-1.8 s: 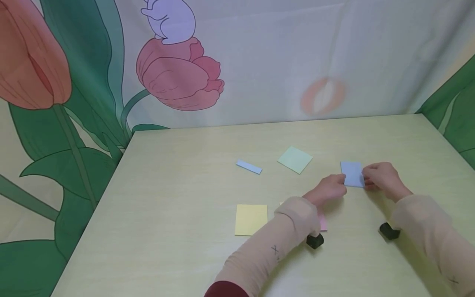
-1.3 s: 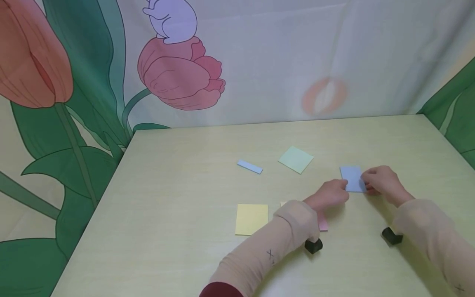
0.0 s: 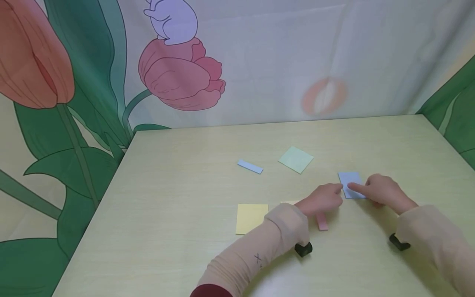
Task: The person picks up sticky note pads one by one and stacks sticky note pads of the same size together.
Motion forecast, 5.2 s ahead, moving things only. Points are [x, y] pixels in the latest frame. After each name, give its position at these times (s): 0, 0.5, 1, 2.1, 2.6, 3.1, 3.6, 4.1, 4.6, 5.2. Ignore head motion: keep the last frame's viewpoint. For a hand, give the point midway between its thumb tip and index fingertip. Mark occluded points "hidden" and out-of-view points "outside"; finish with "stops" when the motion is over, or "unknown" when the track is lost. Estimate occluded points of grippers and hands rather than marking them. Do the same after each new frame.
blue rectangular sticky note pad: [353, 185] [352, 185] [352, 185] [350, 184] [351, 183] [344, 180] [328, 183] [313, 193] [305, 202] [299, 210]
left hand: [325, 186] [323, 187] [308, 177] [270, 194] stops
right hand: [339, 187] [333, 188] [333, 189] [333, 189] [334, 188] [328, 185] [317, 191] [307, 203] [298, 208] [292, 214]

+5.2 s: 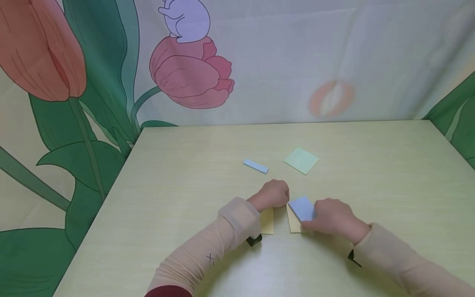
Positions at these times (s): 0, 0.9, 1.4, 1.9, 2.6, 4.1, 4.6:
left hand: [273, 193] [272, 194] [272, 196] [275, 200] [277, 213] [276, 210] [277, 199]
right hand: [298, 215] [294, 216] [292, 189] [297, 193] unknown

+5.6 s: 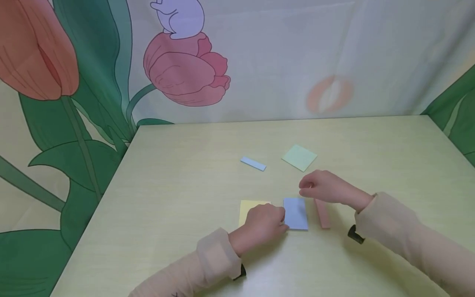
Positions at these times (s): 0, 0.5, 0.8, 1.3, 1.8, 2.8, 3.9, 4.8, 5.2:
right hand: [288, 186] [279, 191] [279, 190] [279, 189] [279, 188] [284, 188] stops

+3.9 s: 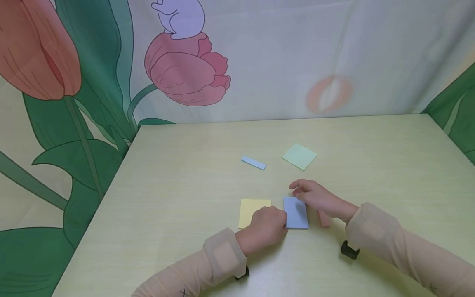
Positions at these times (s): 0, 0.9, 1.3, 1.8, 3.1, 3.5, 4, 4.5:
left hand: [270, 218] [270, 220] [269, 220] [267, 220] [276, 168] [280, 166] [285, 166] [284, 165]
right hand: [282, 188] [283, 187] [283, 187] [284, 185] [292, 160] [295, 152] [296, 147] [297, 148]

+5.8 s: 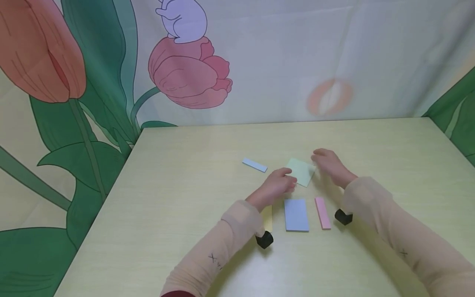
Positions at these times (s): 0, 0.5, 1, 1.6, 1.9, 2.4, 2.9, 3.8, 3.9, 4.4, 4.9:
green square sticky note pad: [300, 172] [299, 172] [299, 174] [296, 177] [296, 177] stops
left hand: [281, 173] [271, 167] [272, 167] [272, 176] [268, 170] [272, 173] [277, 176] [276, 179] stops
right hand: [300, 154] [303, 161] [301, 162] [299, 165] [302, 166] [314, 166] [316, 168] stops

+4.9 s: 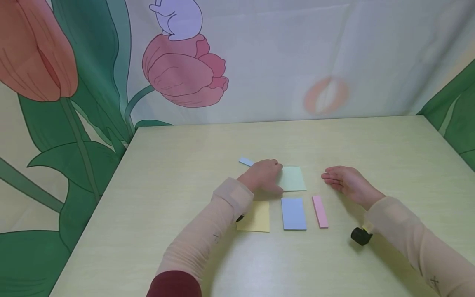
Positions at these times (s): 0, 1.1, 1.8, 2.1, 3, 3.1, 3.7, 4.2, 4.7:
green square sticky note pad: [290, 178] [276, 180] [264, 187] [256, 194] [254, 209] stops
left hand: [270, 177] [255, 182] [245, 184] [239, 189] [238, 203] [238, 205] [237, 206] [231, 202] [233, 200]
right hand: [312, 169] [306, 167] [278, 187] [271, 193] [266, 197] [266, 197] [262, 198] [256, 201] [255, 198]

